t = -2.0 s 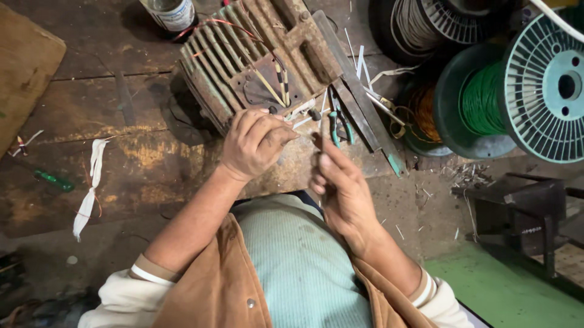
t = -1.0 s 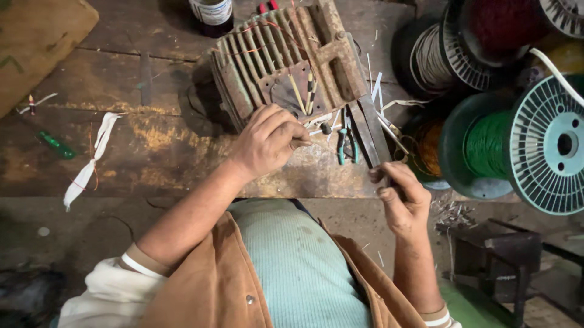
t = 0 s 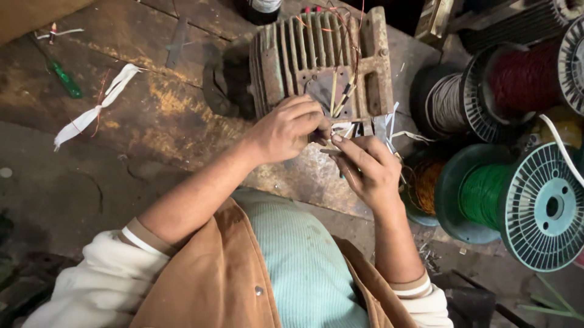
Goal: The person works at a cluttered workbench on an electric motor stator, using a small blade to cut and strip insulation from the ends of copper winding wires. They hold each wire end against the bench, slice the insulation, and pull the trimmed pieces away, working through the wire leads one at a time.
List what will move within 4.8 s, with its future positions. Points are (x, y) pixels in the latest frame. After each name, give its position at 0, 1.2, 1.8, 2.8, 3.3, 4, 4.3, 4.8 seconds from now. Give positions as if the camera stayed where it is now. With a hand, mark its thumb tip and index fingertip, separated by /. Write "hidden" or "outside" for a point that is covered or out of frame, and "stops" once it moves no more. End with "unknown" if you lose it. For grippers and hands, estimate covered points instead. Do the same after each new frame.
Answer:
small dark steel blade: (332, 152) (279, 156) (283, 177) (283, 171) (338, 155) (288, 157) (297, 181) (275, 171)
white-sleeved copper wire lead: (336, 130) (298, 123) (303, 126) (303, 129) (320, 121) (305, 126) stops
left hand: (304, 133)/(320, 124) (268, 162)/(283, 176) (272, 171)/(286, 165) (277, 185)/(273, 175) (306, 157)/(314, 158) (267, 185)/(268, 176) (275, 186)/(269, 180) (267, 187)/(265, 181)
right hand: (334, 157)/(336, 137) (293, 175)/(297, 170) (294, 178)/(297, 175) (295, 188)/(303, 185) (337, 174)/(345, 180) (295, 174)/(300, 168) (296, 184)/(301, 176) (289, 186)/(294, 179)

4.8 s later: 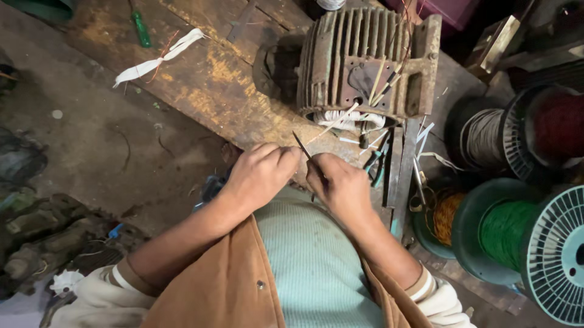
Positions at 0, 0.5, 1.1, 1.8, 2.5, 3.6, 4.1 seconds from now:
small dark steel blade: (304, 149) (305, 158) (407, 167) (405, 190) (356, 212) (336, 149) (324, 160)
white-sleeved copper wire lead: (337, 121) (334, 122) (350, 112) stops
yellowish-sleeved copper wire lead: (377, 81) (377, 81) (377, 87) (380, 113) (368, 124) (346, 122) (349, 121)
left hand: (293, 161)/(293, 155) (295, 163)/(290, 157) (391, 63)/(385, 44) (371, 149)/(383, 143) (360, 126)/(348, 157) (290, 168)/(297, 157) (300, 168)/(301, 166)
right hand: (313, 167)/(320, 161) (316, 179)/(319, 168) (398, 182)/(396, 180) (404, 182)/(410, 166) (359, 195)/(367, 184) (337, 160)/(339, 149) (327, 169)/(325, 156)

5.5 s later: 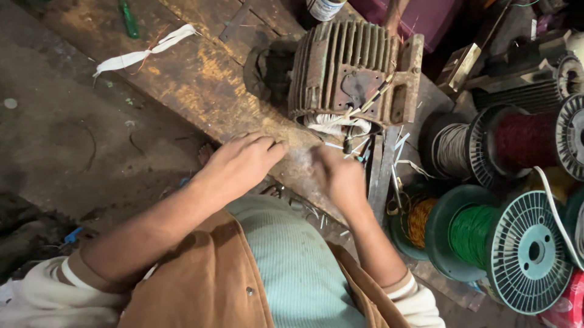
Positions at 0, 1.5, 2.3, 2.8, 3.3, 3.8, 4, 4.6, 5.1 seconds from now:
small dark steel blade: (312, 155) (296, 156) (318, 132) (322, 134) (304, 155) (296, 157) (297, 155) (294, 150) (293, 158)
left hand: (269, 158)/(285, 144) (279, 159)/(280, 146) (268, 161)/(286, 146) (277, 164)/(287, 150) (271, 157)/(289, 146) (276, 163)/(283, 149) (279, 163)/(284, 152) (273, 162)/(288, 149) (283, 162)/(284, 156)
right hand: (311, 165)/(309, 155) (303, 171)/(306, 161) (320, 160)/(326, 148) (320, 156)/(326, 155) (307, 169)/(307, 151) (305, 174)/(306, 161) (305, 173)/(309, 160) (304, 171)/(308, 160) (298, 175)/(303, 166)

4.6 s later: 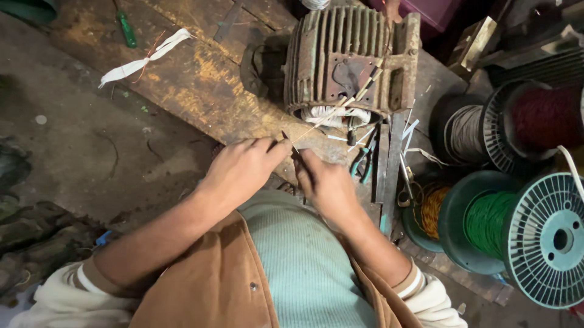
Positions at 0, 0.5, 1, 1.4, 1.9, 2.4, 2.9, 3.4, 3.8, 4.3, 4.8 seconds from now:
small dark steel blade: (291, 144) (292, 152) (313, 142) (303, 151) (310, 147) (306, 149) (307, 148) (309, 151) (332, 129) (333, 158) (316, 183)
yellowish-sleeved copper wire lead: (330, 115) (333, 115) (331, 112) (333, 113) (333, 113) (332, 112) (333, 112) (334, 114) (346, 104) (346, 121) (338, 116)
left hand: (268, 157)/(283, 143) (280, 157)/(281, 150) (267, 155)/(284, 142) (272, 160)/(280, 143) (274, 151)/(282, 142) (275, 158)/(281, 143) (272, 156)/(286, 145) (274, 162)/(284, 144) (313, 165)/(303, 145) (349, 155)/(357, 137) (308, 157)/(319, 146)
right hand: (303, 164)/(306, 153) (297, 169)/(302, 160) (311, 151)/(317, 148) (304, 167)/(306, 158) (316, 158)/(319, 151) (309, 160)/(312, 154) (308, 159)/(312, 150) (312, 158)/(314, 156) (326, 131)/(333, 127) (334, 165)/(339, 151) (319, 188)/(317, 166)

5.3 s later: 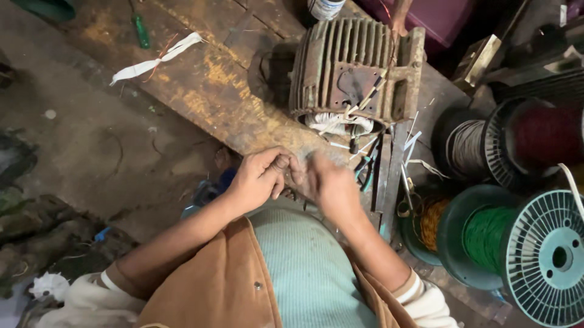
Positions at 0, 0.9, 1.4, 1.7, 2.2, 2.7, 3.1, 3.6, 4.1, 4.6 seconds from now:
small dark steel blade: (308, 162) (347, 143) (288, 139) (291, 147) (286, 144) (303, 143) (310, 148) (290, 151) (293, 158) (303, 154)
left hand: (286, 155)/(293, 168) (299, 145)/(304, 142) (251, 133)/(267, 131) (249, 121)/(264, 122) (252, 125)/(265, 124) (263, 139)/(273, 130) (260, 155)/(277, 133) (272, 152)/(278, 144) (258, 146)/(276, 135) (262, 148)/(272, 137)
right hand: (313, 167)/(317, 162) (340, 157)/(341, 159) (285, 154)/(293, 143) (286, 156)/(287, 152) (285, 155)/(286, 142) (301, 152)/(309, 139) (307, 160)/(309, 153) (296, 168)/(301, 161) (296, 164)/(300, 156) (306, 164)/(305, 158)

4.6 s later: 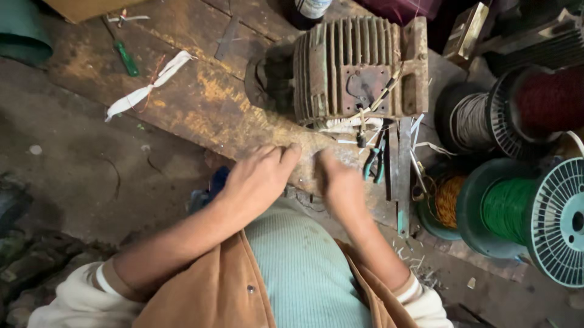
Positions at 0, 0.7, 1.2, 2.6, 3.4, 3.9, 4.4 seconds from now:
small dark steel blade: (318, 159) (303, 150) (350, 138) (331, 131) (316, 152) (304, 154) (376, 142)
left hand: (279, 163)/(288, 150) (278, 164)/(294, 148) (280, 159)/(293, 148) (282, 164)/(293, 151) (280, 164)/(294, 150) (284, 160)/(289, 149) (330, 140)/(330, 121)
right hand: (323, 169)/(320, 163) (315, 171)/(318, 162) (344, 156)/(349, 143) (328, 151)/(336, 155) (315, 167)/(314, 158) (311, 170)/(319, 164) (367, 158)/(363, 153)

